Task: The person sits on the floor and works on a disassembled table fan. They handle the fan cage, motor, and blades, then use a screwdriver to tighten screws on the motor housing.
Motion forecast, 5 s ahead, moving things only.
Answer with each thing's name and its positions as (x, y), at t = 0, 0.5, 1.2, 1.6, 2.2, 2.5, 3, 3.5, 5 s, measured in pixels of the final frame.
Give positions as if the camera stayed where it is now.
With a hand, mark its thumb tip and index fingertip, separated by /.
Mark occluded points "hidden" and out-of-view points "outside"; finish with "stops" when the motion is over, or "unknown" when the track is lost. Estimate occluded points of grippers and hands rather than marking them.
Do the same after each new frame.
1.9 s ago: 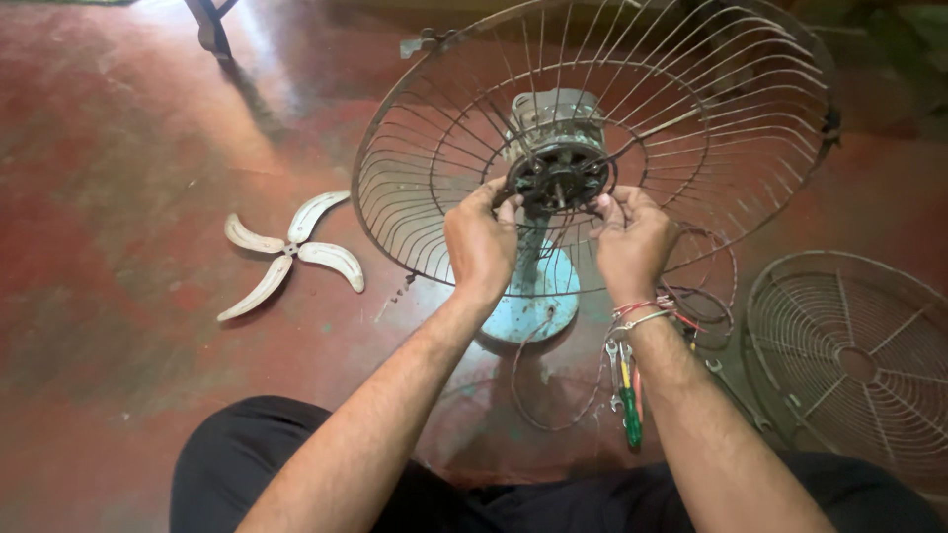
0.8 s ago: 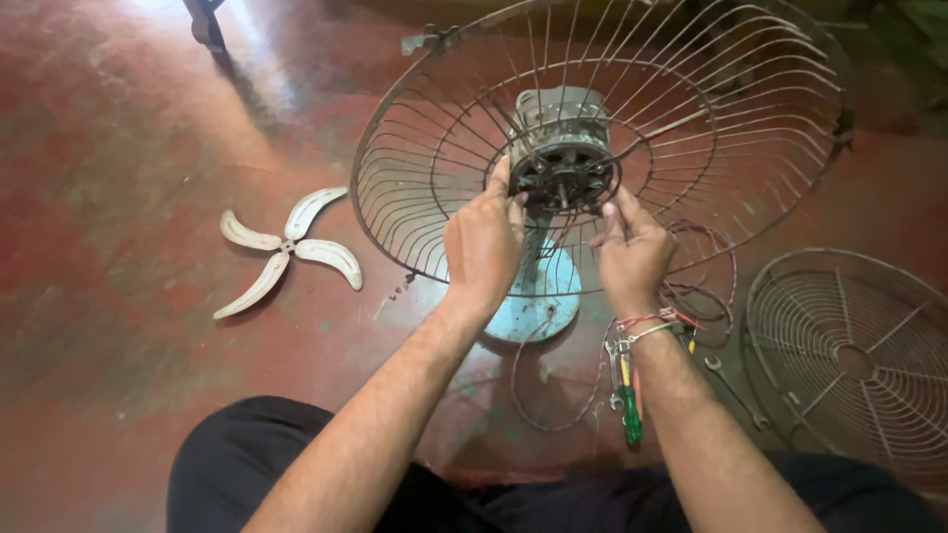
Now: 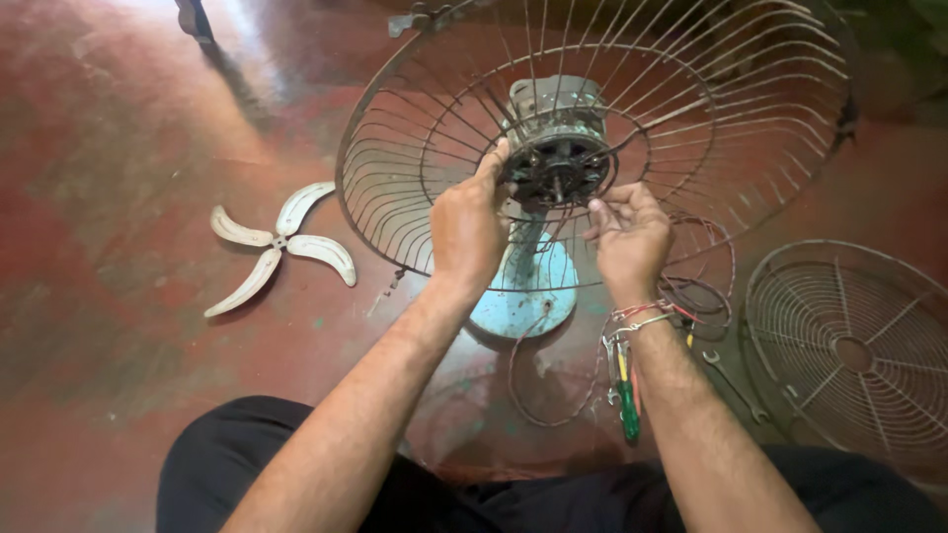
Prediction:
left hand: (498, 191)/(507, 143) (493, 188)/(508, 141) (512, 200)/(499, 156) (493, 197)/(502, 150) (504, 198)/(508, 154) (516, 187)/(502, 154) (520, 175)/(517, 151) (516, 144)/(507, 136) (553, 384)/(556, 357)
right hand: (596, 203)/(604, 203) (596, 205)/(603, 206) (590, 231)/(585, 182) (600, 207)/(598, 185) (621, 176)/(621, 177) (625, 175)/(630, 167) (618, 171)/(623, 163) (603, 168)/(609, 156) (614, 388)/(629, 354)

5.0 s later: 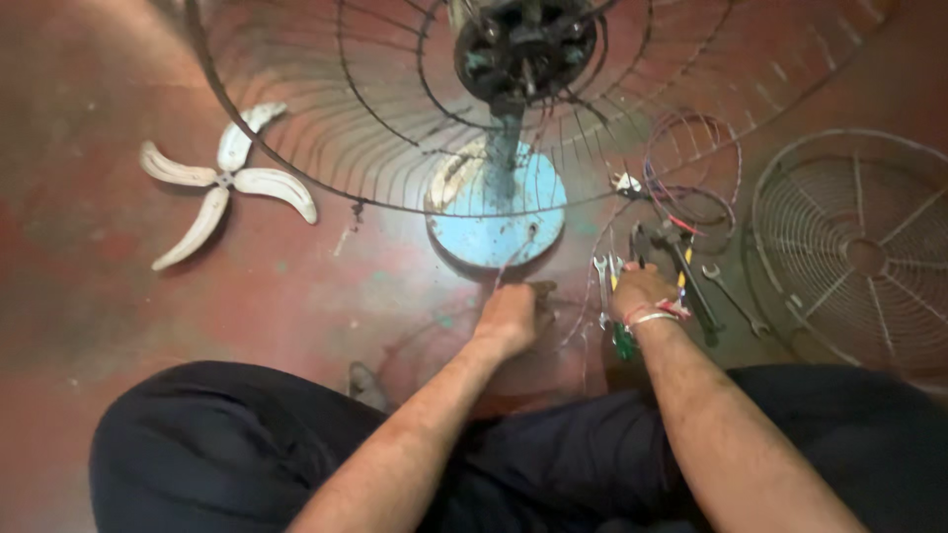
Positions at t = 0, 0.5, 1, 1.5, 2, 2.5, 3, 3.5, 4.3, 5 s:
rear wire fan cage: (541, 59) (541, 59) (541, 59) (564, 22) (563, 21) (564, 18) (556, 23) (555, 15) (562, 8) (573, 16)
green and yellow screwdriver: (621, 323) (573, 287) (635, 208) (692, 198) (714, 36) outside outside outside (712, 185) (675, 207)
left hand: (548, 313)/(550, 284) (507, 241)/(501, 227) (491, 54)/(479, 18) outside outside outside outside outside outside outside
right hand: (615, 309)/(630, 272) (570, 295)/(587, 281) (623, 229)/(643, 197) (636, 200)/(651, 150) (631, 74)/(633, 25) (617, 28)/outside outside outside (646, 183)/(663, 126) (636, 213)/(649, 162)

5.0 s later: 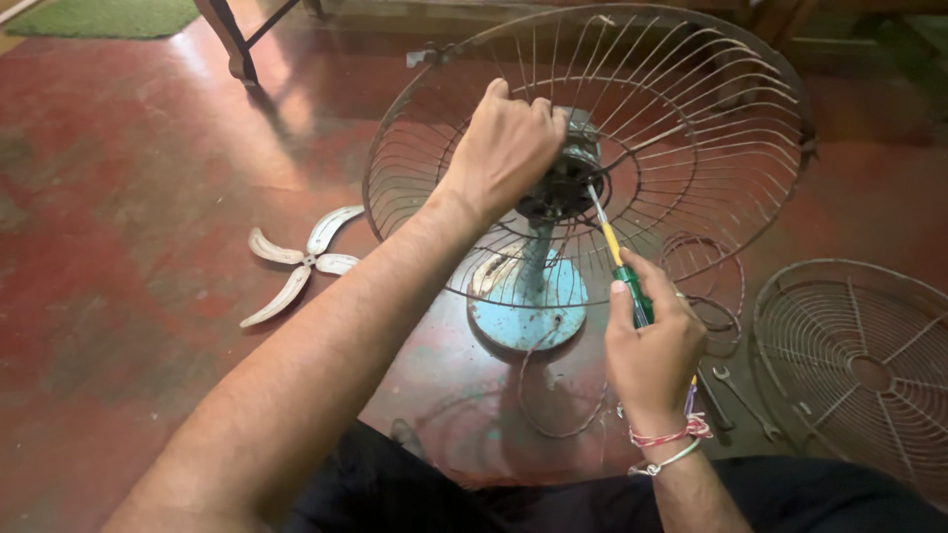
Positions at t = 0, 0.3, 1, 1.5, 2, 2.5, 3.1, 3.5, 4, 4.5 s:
green and yellow screwdriver: (619, 262) (619, 260) (610, 257) (610, 253) (614, 256) (615, 258) (614, 258) (626, 265) (626, 247) (630, 227)
left hand: (540, 128)/(539, 121) (541, 129)/(544, 119) (542, 124)/(546, 116) (545, 124)/(549, 115) (550, 124)/(545, 121) (548, 123)/(545, 120) (561, 129)/(547, 120) (542, 125)/(541, 133) (543, 131)/(542, 139) (542, 135)/(541, 132)
right hand: (617, 283)/(624, 250) (619, 280)/(625, 248) (609, 280)/(617, 246) (611, 278)/(619, 243) (611, 279)/(623, 244) (615, 279)/(622, 245) (612, 277)/(618, 244) (623, 293)/(634, 270) (604, 241)/(611, 262) (609, 207)/(620, 203)

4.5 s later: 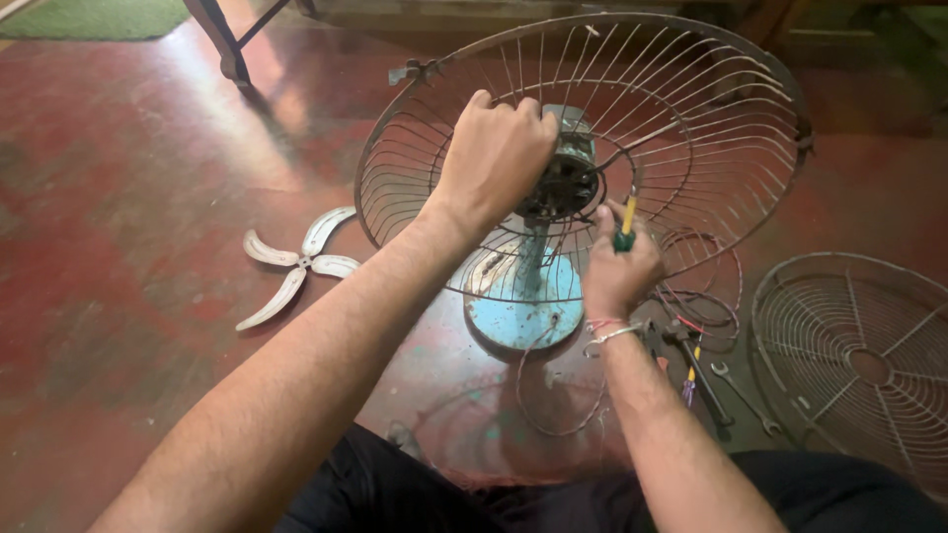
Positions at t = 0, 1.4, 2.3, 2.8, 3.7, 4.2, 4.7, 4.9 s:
green and yellow screwdriver: (627, 227) (620, 202) (625, 205) (625, 203) (623, 210) (628, 229) (613, 224) (611, 222)
left hand: (535, 136)/(534, 133) (496, 189)/(491, 191) (492, 188)/(492, 188) (500, 195)/(492, 186) (501, 190)/(498, 168) (506, 188)/(502, 163) (522, 192)/(503, 159) (521, 184)/(502, 151)
right hand: (605, 207)/(615, 203) (595, 194)/(602, 193) (597, 198)/(602, 191) (594, 201)/(600, 196) (593, 202)/(599, 198) (600, 214)/(600, 208) (585, 217)/(594, 210) (587, 214)/(597, 207)

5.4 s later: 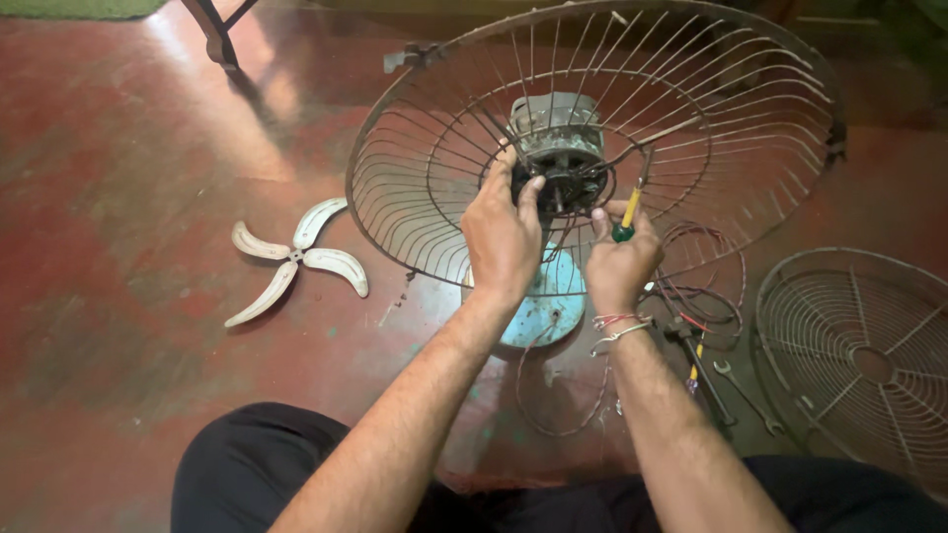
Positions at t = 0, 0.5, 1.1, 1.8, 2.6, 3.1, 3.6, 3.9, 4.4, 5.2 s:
green and yellow screwdriver: (628, 219) (628, 218) (631, 219) (621, 251) (626, 253) (617, 240) (612, 242) (609, 239) (613, 227) (620, 227)
left hand: (536, 181)/(515, 148) (546, 181)/(512, 155) (541, 167)/(511, 147) (527, 199)/(529, 170) (533, 175)/(556, 123) (530, 175)/(555, 123) (529, 173)/(551, 126) (531, 168)/(553, 123) (533, 165)/(555, 123) (539, 163)/(558, 123)
right hand: (597, 213)/(609, 209) (596, 213)/(608, 208) (600, 212)/(609, 202) (606, 271)/(617, 241) (612, 273)/(632, 243) (611, 269)/(623, 234) (628, 235)/(606, 236) (605, 241)/(603, 249) (617, 229)/(615, 245) (613, 236)/(625, 248)

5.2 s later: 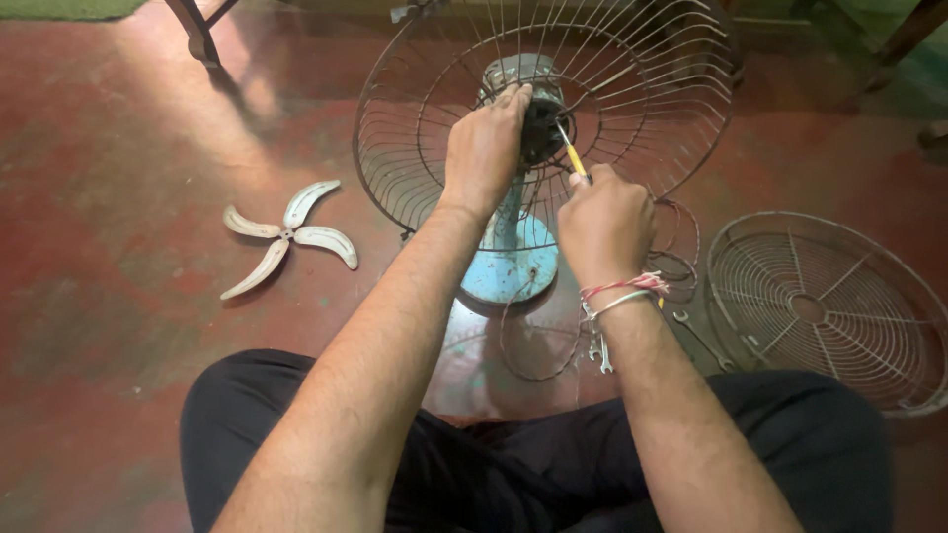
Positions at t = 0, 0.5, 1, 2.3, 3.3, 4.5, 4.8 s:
left hand: (510, 120)/(525, 86) (505, 121)/(522, 86) (505, 136)/(524, 87) (504, 133)/(525, 85) (504, 140)/(525, 85) (508, 151)/(525, 86) (510, 148)/(527, 87)
right hand: (576, 179)/(586, 191) (563, 181)/(580, 178) (580, 169)/(568, 187) (574, 176)/(596, 174) (576, 164)/(572, 182) (579, 158)/(568, 177) (572, 180)/(583, 190)

